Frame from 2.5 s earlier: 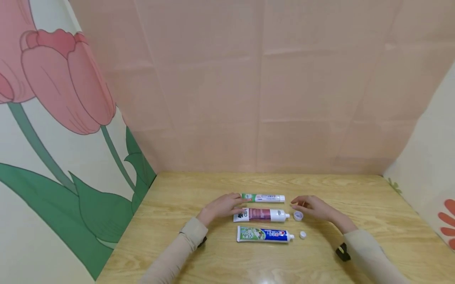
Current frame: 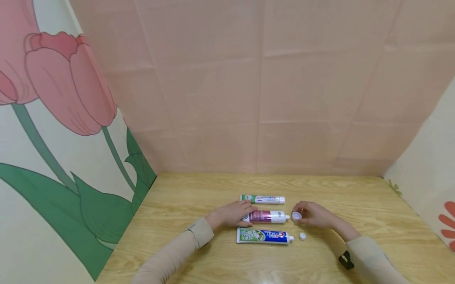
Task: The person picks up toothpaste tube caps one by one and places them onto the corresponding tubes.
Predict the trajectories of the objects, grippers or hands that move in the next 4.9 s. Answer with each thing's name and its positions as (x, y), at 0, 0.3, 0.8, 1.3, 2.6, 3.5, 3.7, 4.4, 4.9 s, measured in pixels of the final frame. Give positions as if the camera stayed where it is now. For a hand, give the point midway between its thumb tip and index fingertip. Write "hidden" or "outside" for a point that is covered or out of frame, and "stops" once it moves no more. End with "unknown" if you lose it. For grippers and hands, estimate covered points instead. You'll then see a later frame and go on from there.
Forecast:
maroon and white toothpaste tube: (262, 216) (262, 217) (262, 217) (262, 216) (261, 209) (261, 211) (261, 210) (261, 207) (262, 204)
large white toothpaste cap: (296, 215) (296, 216) (295, 216) (297, 213) (292, 212) (290, 213) (290, 213) (290, 207) (292, 206)
left hand: (264, 217) (265, 217) (265, 217) (264, 216) (260, 210) (261, 211) (261, 212) (260, 207) (262, 205)
right hand: (303, 218) (302, 218) (302, 218) (303, 216) (297, 214) (296, 216) (295, 216) (295, 211) (296, 209)

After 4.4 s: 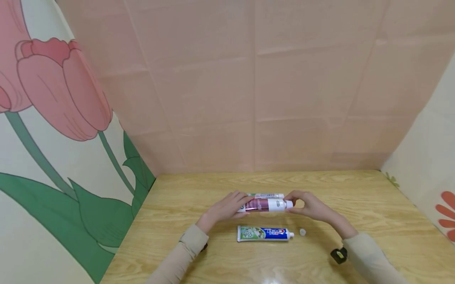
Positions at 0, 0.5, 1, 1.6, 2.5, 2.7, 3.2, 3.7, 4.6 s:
right hand: (294, 207) (295, 205) (295, 202) stops

